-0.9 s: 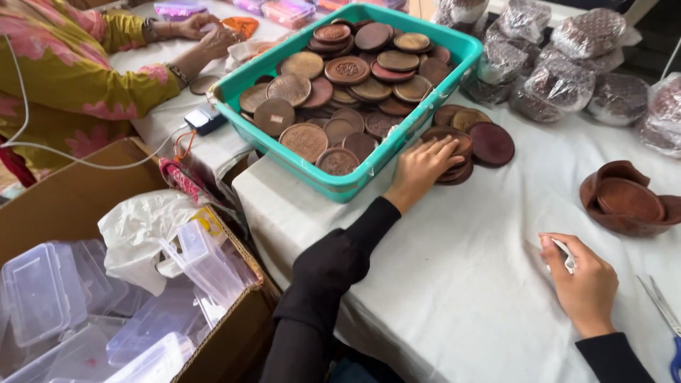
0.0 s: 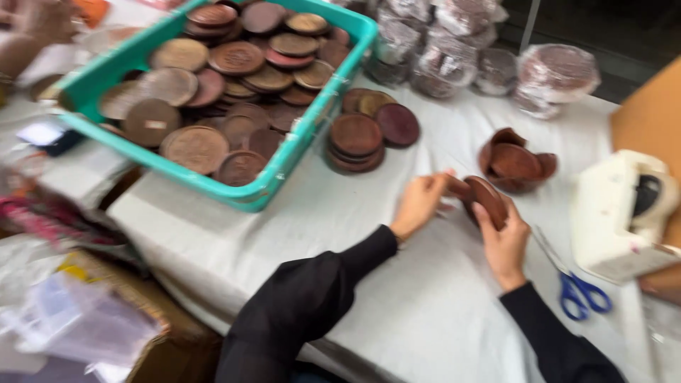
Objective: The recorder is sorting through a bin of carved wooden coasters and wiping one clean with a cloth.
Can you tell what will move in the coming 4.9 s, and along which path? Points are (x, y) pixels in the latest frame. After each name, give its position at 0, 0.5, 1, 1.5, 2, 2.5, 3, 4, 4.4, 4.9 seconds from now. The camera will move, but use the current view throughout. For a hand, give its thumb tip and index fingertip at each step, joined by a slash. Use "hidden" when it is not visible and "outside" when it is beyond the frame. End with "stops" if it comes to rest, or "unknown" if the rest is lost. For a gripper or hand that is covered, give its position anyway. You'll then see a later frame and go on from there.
round dark brown wooden coaster: (484, 201) (471, 204) (491, 201) (472, 198) (486, 182) (468, 177) (483, 195) (470, 195) (467, 200) (479, 197)
small white cloth: (511, 208) (535, 203) (502, 192) (529, 200) (509, 205) (533, 191) (504, 218) (496, 206) (526, 199) (500, 200)
left hand: (450, 169)/(462, 182) (468, 185)/(468, 197) (465, 179)/(469, 181) (459, 180)/(459, 186) (454, 171)/(466, 176) (457, 170)/(461, 175) (459, 177)/(466, 180) (459, 175)/(451, 168) (456, 183)/(457, 180) (458, 179)/(455, 168)
right hand: (475, 205)/(488, 187) (510, 196)/(527, 189) (484, 202)/(497, 184) (511, 192)/(519, 187) (480, 192)/(492, 177) (514, 191)/(531, 180) (473, 202)/(483, 191) (474, 198)/(488, 184) (498, 192)/(512, 191) (474, 200)/(489, 191)

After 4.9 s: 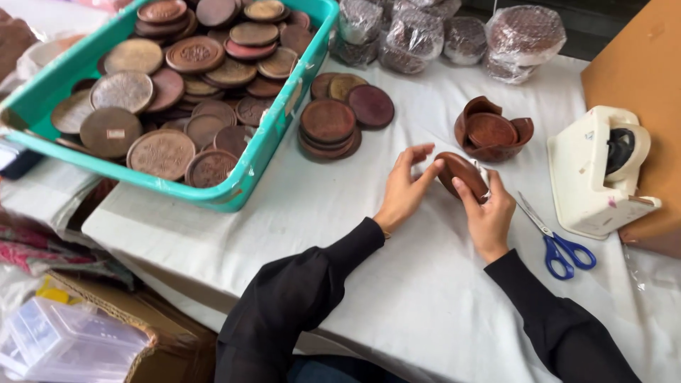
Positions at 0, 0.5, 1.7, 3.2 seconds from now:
round dark brown wooden coaster: (461, 177) (450, 174) stops
small white cloth: (482, 178) (496, 173) (455, 180) (478, 203)
left hand: (437, 161)/(434, 150) (440, 159)/(438, 166) (434, 159)/(446, 171) (431, 160)/(437, 158)
right hand: (455, 180)/(470, 169) (476, 177)/(494, 157) (441, 187)/(462, 153) (459, 175)/(467, 178)

